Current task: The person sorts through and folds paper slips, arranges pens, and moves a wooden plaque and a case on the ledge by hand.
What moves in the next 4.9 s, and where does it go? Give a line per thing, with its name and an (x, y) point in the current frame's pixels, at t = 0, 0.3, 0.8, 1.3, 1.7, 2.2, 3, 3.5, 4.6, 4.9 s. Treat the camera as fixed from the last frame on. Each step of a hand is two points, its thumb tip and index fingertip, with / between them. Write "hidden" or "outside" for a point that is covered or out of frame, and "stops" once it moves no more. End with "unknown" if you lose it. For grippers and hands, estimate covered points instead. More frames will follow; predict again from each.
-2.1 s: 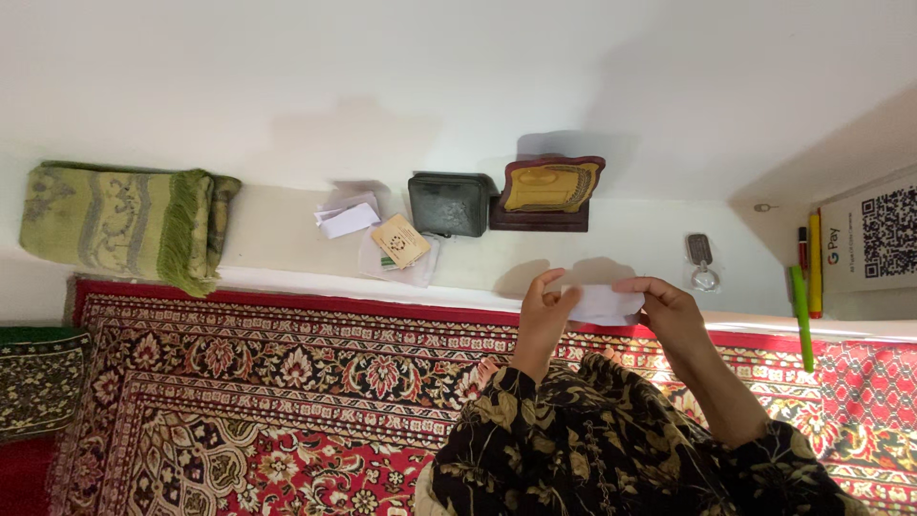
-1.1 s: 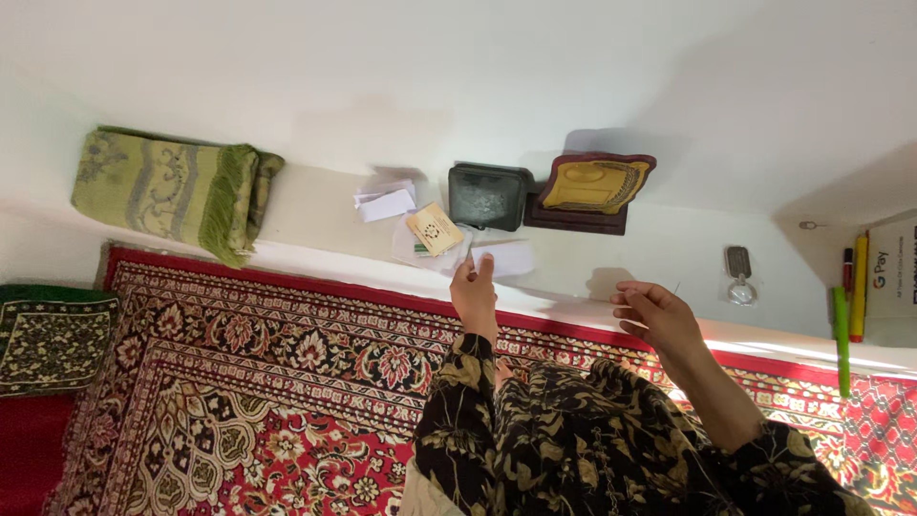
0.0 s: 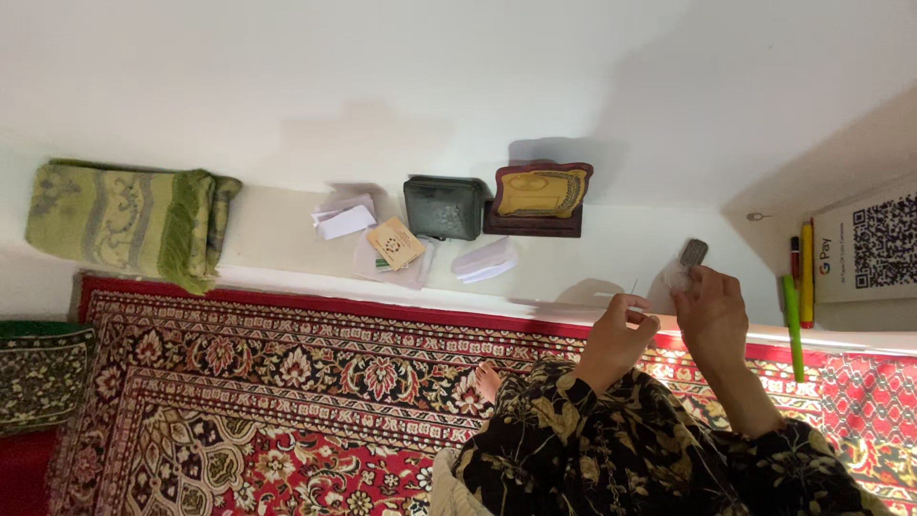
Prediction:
metal keychain: (688, 264) (691, 260) (690, 256) (560, 270) (516, 261) stops
green pen: (794, 327) (794, 327) (794, 327) (794, 327) (794, 327) (794, 327) (794, 257) (782, 268) (660, 266) (678, 257)
yellow pen: (807, 274) (807, 274) (807, 274) (807, 274) (807, 274) (807, 274) (873, 264) (843, 272) (660, 256) (665, 247)
short red pen with black cap: (795, 258) (795, 258) (795, 258) (795, 258) (795, 258) (795, 258) (795, 258) (808, 260) (693, 262) (687, 269)
left hand: (654, 323)/(642, 307) (637, 317)/(633, 307) (628, 319)/(629, 313) (579, 291)/(585, 290) (539, 293)/(535, 288) (645, 316)/(645, 315) (778, 297)/(775, 309) (766, 308)/(771, 314) (652, 302)/(647, 289) (622, 305)/(618, 292)
right hand: (675, 290)/(696, 270) (675, 283)/(704, 271) (667, 277)/(697, 274) (587, 273)/(586, 267) (545, 251)/(540, 237) (680, 302)/(678, 291) (801, 328)/(815, 315) (788, 337)/(809, 313) (709, 295)/(706, 283) (682, 281)/(694, 266)

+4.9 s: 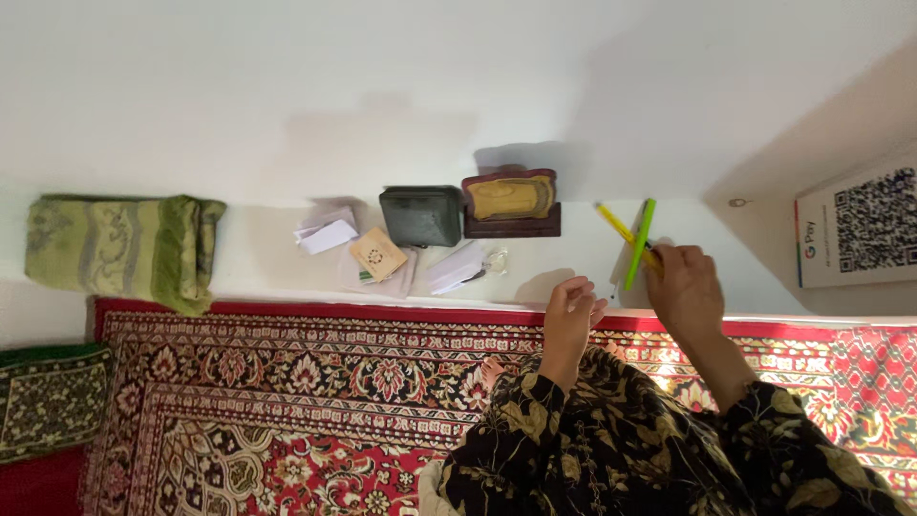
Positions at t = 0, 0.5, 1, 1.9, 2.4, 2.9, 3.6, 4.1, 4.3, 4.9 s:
green pen: (639, 244) (598, 234) (584, 232) (558, 238) stops
yellow pen: (626, 234) (587, 243) (568, 234) (552, 239) stops
short red pen with black cap: (652, 254) (603, 257) (555, 261) stops
wooden plaque with gold plate: (512, 202) (512, 202) (512, 202) (512, 195) (667, 198) (740, 212) (756, 198) (762, 194) stops
left hand: (589, 295)/(586, 282) (584, 295)/(566, 272) (546, 285)/(541, 265) (487, 214)/(455, 188) (589, 221)/(589, 192) (660, 215)/(666, 191) (669, 236)/(639, 222) (678, 247)/(650, 228) (677, 250)/(656, 227) (639, 252)/(646, 243)
right hand: (646, 267)/(657, 251) (593, 270)/(599, 245) (573, 266)/(571, 248) (548, 186)/(542, 175) (723, 184)/(720, 177) (798, 204)/(793, 199) (773, 247)/(839, 211) (712, 265)/(750, 235) (716, 258)/(752, 231) (680, 253)/(687, 233)

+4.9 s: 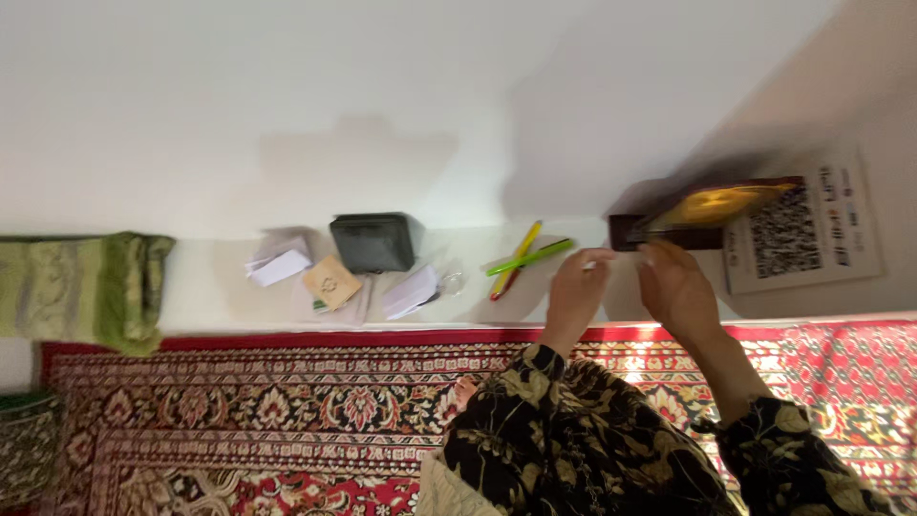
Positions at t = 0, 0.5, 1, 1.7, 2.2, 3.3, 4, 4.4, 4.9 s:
green pen: (529, 258) (550, 258) (564, 247) (705, 281) (754, 243) (746, 256) stops
yellow pen: (517, 258) (544, 249) (541, 249) (588, 264) (634, 254) (695, 271) (781, 268) (765, 250) (728, 253)
left hand: (604, 266)/(610, 257) (533, 286)/(528, 278) (528, 283)/(523, 263) (595, 293)/(604, 286) (640, 290)/(646, 274) (694, 311)/(690, 293) (764, 298)/(755, 280) (764, 295)/(754, 262) (767, 302)/(751, 277)
right hand: (642, 266)/(648, 247) (580, 264)/(571, 248) (583, 278)/(588, 266) (708, 324)/(715, 314) (771, 250)/(782, 248) (733, 297)/(738, 279) (777, 317)/(774, 313) (772, 301)/(755, 294) (734, 306)/(719, 298)

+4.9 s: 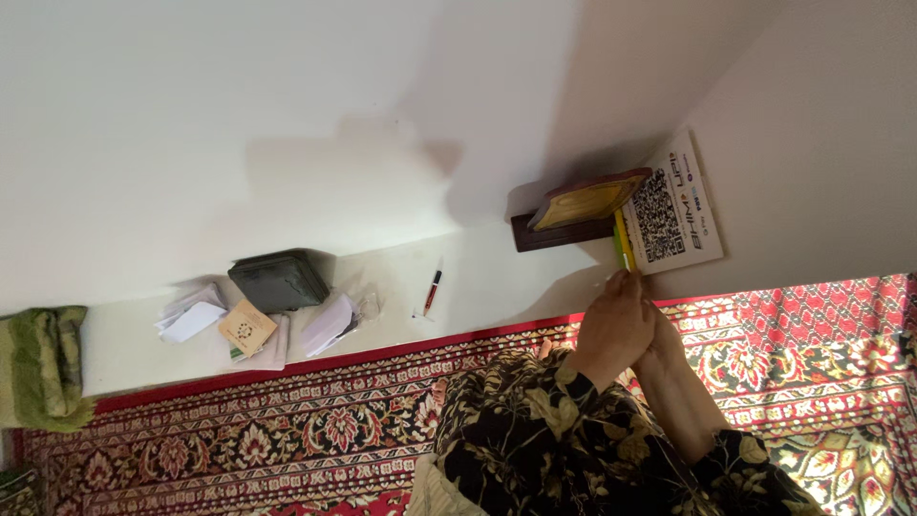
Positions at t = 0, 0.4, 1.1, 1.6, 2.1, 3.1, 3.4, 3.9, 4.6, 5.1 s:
yellow pen: (626, 244) (651, 238) stops
short red pen with black cap: (433, 291) (433, 291) (455, 289) (456, 278) (496, 274) (644, 256) (644, 228) (647, 219) (656, 212) (656, 212)
small dark-headed pin: (414, 315) (414, 315) (414, 315) (414, 315) (414, 315) (414, 315) (414, 315) (414, 315) (414, 315) (453, 299)
left hand: (645, 297)/(634, 271) (649, 313)/(640, 279) (442, 316)/(438, 302) (452, 301)/(445, 289) (490, 289)/(490, 282) (628, 317)/(640, 283) (634, 290)/(638, 258) (633, 268)/(647, 236) (494, 292)/(498, 278) (413, 321)/(413, 313)
right hand: (643, 293)/(629, 286) (643, 297)/(628, 289) (460, 302)/(466, 291) (465, 295)/(469, 284) (499, 285)/(490, 284) (654, 280)/(635, 272) (650, 260)/(638, 256) (655, 241)/(645, 237) (520, 278)/(509, 276) (433, 310)/(438, 303)

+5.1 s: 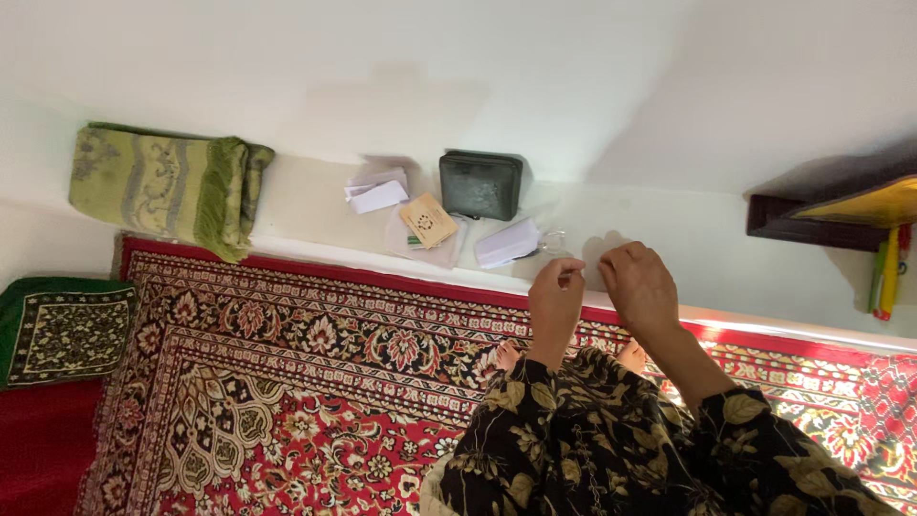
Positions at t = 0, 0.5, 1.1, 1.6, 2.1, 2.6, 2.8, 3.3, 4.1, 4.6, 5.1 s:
dark zippered case: (480, 185) (480, 185) (480, 185) (480, 185) (480, 185) (480, 185) (480, 185) (480, 185) (480, 185) (480, 185) (597, 172)
small dark-headed pin: (613, 263) (666, 259) hidden hidden (861, 322) (881, 323) (889, 323) (911, 325) (908, 309) hidden hidden
left hand: (577, 270)/(578, 262) (647, 281)/(646, 270) (772, 313)/(773, 305) (847, 328)/(851, 326) (838, 340)/(840, 338) (875, 343)/(879, 327) outside/(904, 329) outside/(906, 325) (719, 285)/(717, 266) (525, 275)/(525, 258) (533, 263)/(541, 252)
right hand: (601, 265)/(607, 261) (670, 261)/(671, 258) (816, 311)/(808, 305) (848, 342)/(835, 337) (878, 335)/(863, 327) (889, 345)/(879, 336) (884, 341)/(870, 329) (877, 338)/(870, 331) (717, 279)/(696, 264) (567, 193)/(579, 178) (611, 188)/(630, 162)

